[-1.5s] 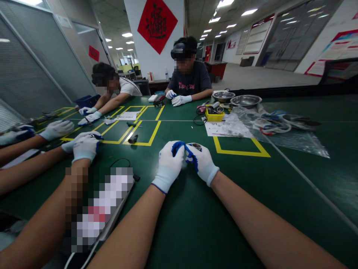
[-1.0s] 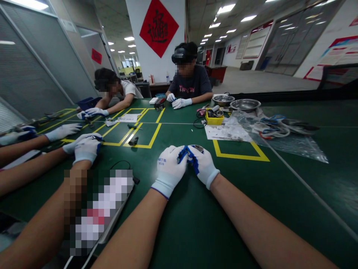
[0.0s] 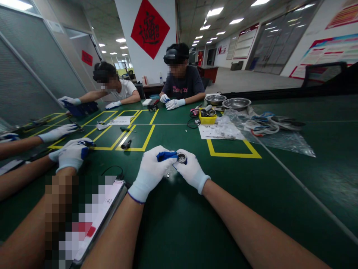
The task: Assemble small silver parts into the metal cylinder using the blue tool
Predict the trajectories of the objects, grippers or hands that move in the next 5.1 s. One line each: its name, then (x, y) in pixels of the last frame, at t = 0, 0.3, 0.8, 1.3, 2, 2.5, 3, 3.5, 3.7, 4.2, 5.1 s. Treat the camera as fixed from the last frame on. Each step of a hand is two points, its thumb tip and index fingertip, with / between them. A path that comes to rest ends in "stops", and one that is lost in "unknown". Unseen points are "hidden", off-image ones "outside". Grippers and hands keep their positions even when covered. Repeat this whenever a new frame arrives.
metal cylinder: (182, 158) (180, 163) (184, 160) (188, 154) (188, 154) (180, 163) (180, 166) (177, 166) (178, 166) (179, 164) (186, 159)
left hand: (175, 157)/(172, 158) (176, 164)/(173, 167) (173, 161)/(175, 159) (173, 160)/(176, 154) (173, 157)/(175, 153) (174, 163)/(174, 160) (177, 167)/(174, 167) (176, 167)/(175, 168) (174, 167)/(174, 168) (179, 167)/(174, 165) (179, 172)/(187, 158)
right hand: (172, 161)/(173, 162) (170, 169)/(172, 168) (173, 163)/(177, 166) (176, 155)/(182, 158) (176, 156)/(180, 159) (169, 167)/(170, 168) (167, 170)/(167, 169) (168, 170)/(170, 170) (169, 169)/(170, 168) (169, 167)/(170, 167) (175, 161)/(174, 159)

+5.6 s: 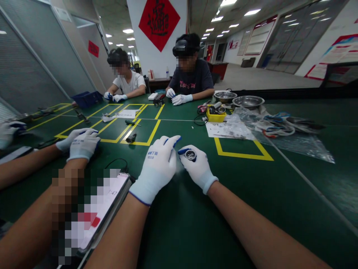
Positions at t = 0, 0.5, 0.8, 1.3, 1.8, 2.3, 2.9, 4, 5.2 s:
left hand: (174, 150)/(181, 137) (173, 163)/(170, 162) (176, 167)/(170, 163) (173, 168)/(170, 164) (166, 163)/(165, 162) (169, 169)/(171, 167) (172, 154)/(174, 151) (180, 153)/(182, 146) (190, 160)/(186, 160)

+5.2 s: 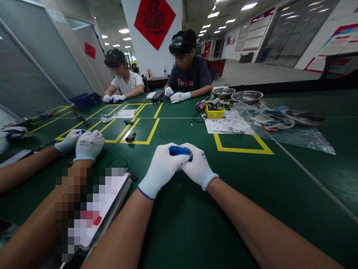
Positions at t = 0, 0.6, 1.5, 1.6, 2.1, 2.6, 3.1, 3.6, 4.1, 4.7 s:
metal cylinder: (190, 155) (188, 156) (188, 150) (189, 150) (188, 148) (186, 150) (188, 152) (188, 151) (188, 152) (188, 155)
left hand: (189, 157)/(185, 157) (185, 156)/(183, 159) (175, 161)/(169, 165) (176, 167)/(169, 168) (173, 169)/(171, 169) (171, 152)/(170, 150) (177, 148)/(177, 143) (179, 151)/(182, 145) (179, 151)/(182, 144) (184, 156)/(181, 156)
right hand: (178, 158)/(176, 154) (178, 158)/(175, 154) (180, 151)/(180, 147) (180, 151)/(180, 146) (180, 150)/(180, 144) (178, 150)/(179, 149) (179, 152)/(181, 153) (179, 153)/(181, 154) (179, 153)/(181, 155) (179, 158)/(180, 158)

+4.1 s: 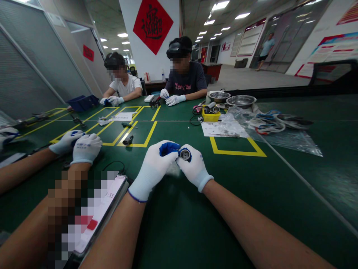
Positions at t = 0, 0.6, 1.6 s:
left hand: (177, 154)/(179, 147) (181, 159)/(178, 159) (179, 158)/(176, 159)
right hand: (176, 156)/(178, 157) (176, 161)/(177, 161) (171, 162)/(173, 151)

